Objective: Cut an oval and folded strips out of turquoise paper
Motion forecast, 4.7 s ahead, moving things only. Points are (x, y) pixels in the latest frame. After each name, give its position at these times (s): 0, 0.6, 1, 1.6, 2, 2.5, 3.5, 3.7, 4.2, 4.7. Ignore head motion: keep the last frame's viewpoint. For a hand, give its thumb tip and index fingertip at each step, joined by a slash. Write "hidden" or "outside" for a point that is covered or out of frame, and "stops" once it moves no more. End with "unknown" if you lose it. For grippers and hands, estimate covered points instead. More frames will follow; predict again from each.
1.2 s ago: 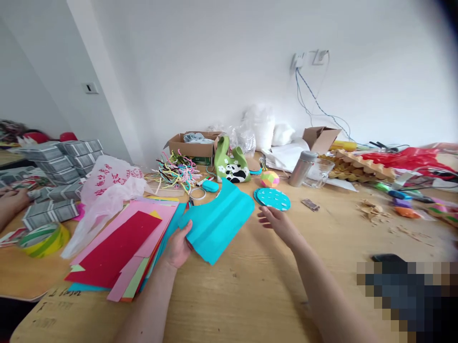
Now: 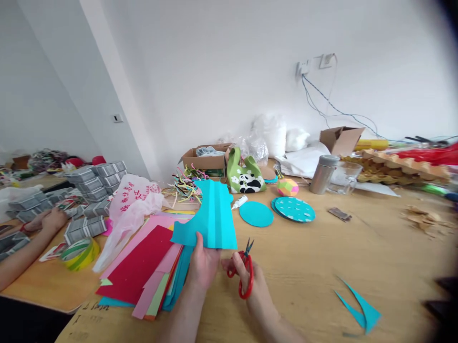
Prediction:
turquoise paper sheet: (213, 218) (230, 215) (215, 221) (227, 226) (225, 224) (219, 222) (228, 219) (228, 223) (226, 228) (226, 228)
red-handled scissors: (244, 268) (268, 253) (240, 280) (244, 280) (245, 278) (242, 283) (244, 278) (245, 276) stops
left hand: (201, 231)/(215, 221) (218, 235)/(223, 226) (212, 232)/(220, 226) (224, 239)/(239, 244) (223, 237)/(236, 239) (215, 235)/(229, 234) (219, 237)/(233, 238) (219, 237)/(233, 238) (223, 237)/(236, 240) unknown
right hand: (235, 250)/(232, 269) (256, 240)/(257, 247) (228, 262)/(233, 286) (230, 258)/(231, 283) (232, 258)/(233, 283) (226, 262)/(231, 290) (231, 258)/(232, 282) stops

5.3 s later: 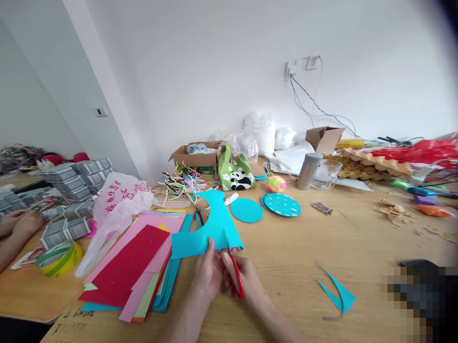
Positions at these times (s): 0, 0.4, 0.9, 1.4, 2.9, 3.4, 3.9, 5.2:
turquoise paper sheet: (217, 226) (217, 226) (218, 226) (220, 224) (207, 243) (205, 243) (207, 244) hidden
red-handled scissors: (235, 270) (235, 269) (235, 269) (238, 264) (236, 283) (236, 281) (236, 279) (234, 275)
left hand: (216, 235)/(228, 238) (215, 235)/(227, 235) (217, 236)/(229, 240) (218, 239)/(235, 253) (200, 230)/(204, 231) (203, 236)/(208, 230) (204, 239)/(211, 232) unknown
right hand: (222, 252)/(226, 276) (222, 253)/(226, 275) (222, 253)/(224, 272) (225, 251)/(230, 269) (218, 274)/(232, 290) (216, 274)/(232, 287) (215, 275)/(234, 289) (215, 273)/(236, 287)

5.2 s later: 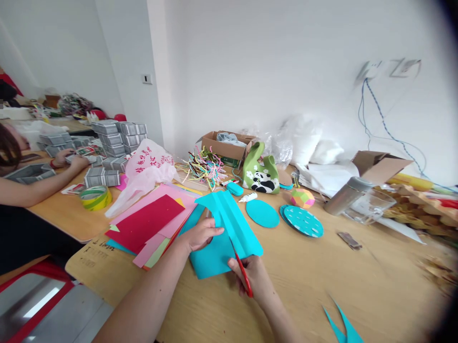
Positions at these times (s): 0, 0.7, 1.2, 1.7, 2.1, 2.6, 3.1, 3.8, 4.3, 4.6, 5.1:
turquoise paper sheet: hidden hidden (222, 231) (214, 223) (210, 222) (210, 226) stops
red-handled scissors: (241, 267) (241, 266) (240, 269) (262, 276) (238, 242) (233, 242) stops
right hand: (224, 258)/(239, 278) (225, 257)/(238, 280) (225, 261)/(235, 280) (243, 271)/(256, 283) (221, 238)/(235, 254) (215, 238)/(235, 257) (214, 234)/(231, 253) stops

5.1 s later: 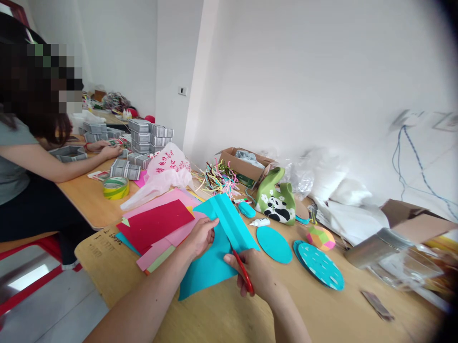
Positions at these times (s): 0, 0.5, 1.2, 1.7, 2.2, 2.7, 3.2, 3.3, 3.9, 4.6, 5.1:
left hand: (221, 218)/(210, 226) (221, 220)/(211, 228) (224, 222)/(212, 229) (224, 223)/(213, 230) (225, 223)/(214, 230) (223, 219)/(214, 229) (225, 221)/(220, 230) (225, 222)/(221, 231) (227, 224)/(218, 234) (229, 226)/(215, 237) (222, 218)/(222, 230)
right hand: (222, 254)/(239, 280) (221, 254)/(237, 278) (223, 253)/(237, 277) (223, 251)/(235, 275) (223, 250)/(236, 275) (223, 250)/(236, 276) (223, 250)/(236, 275) (223, 250)/(235, 274) (223, 248)/(234, 273) (224, 247)/(233, 270) (224, 249)/(233, 269)

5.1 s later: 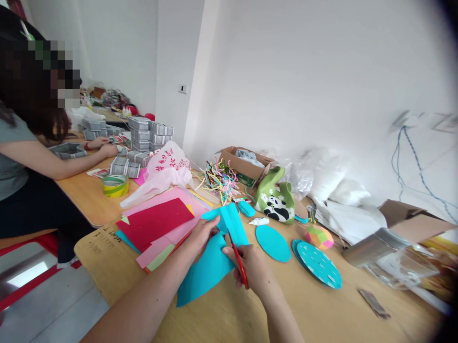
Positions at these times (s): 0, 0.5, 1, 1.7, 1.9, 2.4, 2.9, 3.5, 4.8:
turquoise paper sheet: (219, 249) (219, 250) (217, 250) (218, 251) (218, 252) (219, 256) (219, 254) (223, 262) (242, 291)
red-handled scissors: (238, 259) (238, 260) (237, 261) (239, 262) (239, 262) (242, 262) (241, 261) (245, 268) (250, 276)
left hand: (222, 217)/(222, 229) (226, 220)/(225, 226) (224, 219)/(228, 220) (225, 219)/(228, 220) (225, 219)/(229, 221) (228, 222)/(231, 227) (229, 222)/(232, 224) (222, 221)/(227, 218) (224, 253)/(233, 234)

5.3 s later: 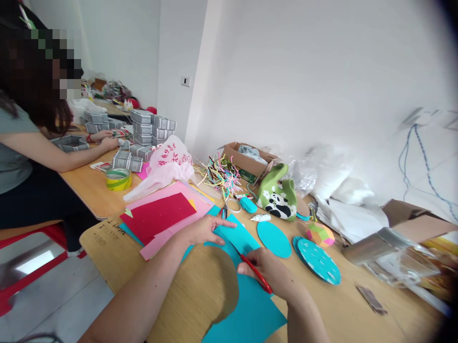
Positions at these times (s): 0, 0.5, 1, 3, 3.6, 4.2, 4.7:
turquoise paper sheet: (247, 289) (246, 288) (244, 290) (239, 298) stops
red-handled scissors: (252, 270) (249, 268) (247, 267) hidden (243, 265) stops
left hand: (227, 247)/(236, 228) (226, 249)/(236, 228) (227, 253)/(236, 229) (231, 261)/(242, 236) (232, 254)/(239, 239) stops

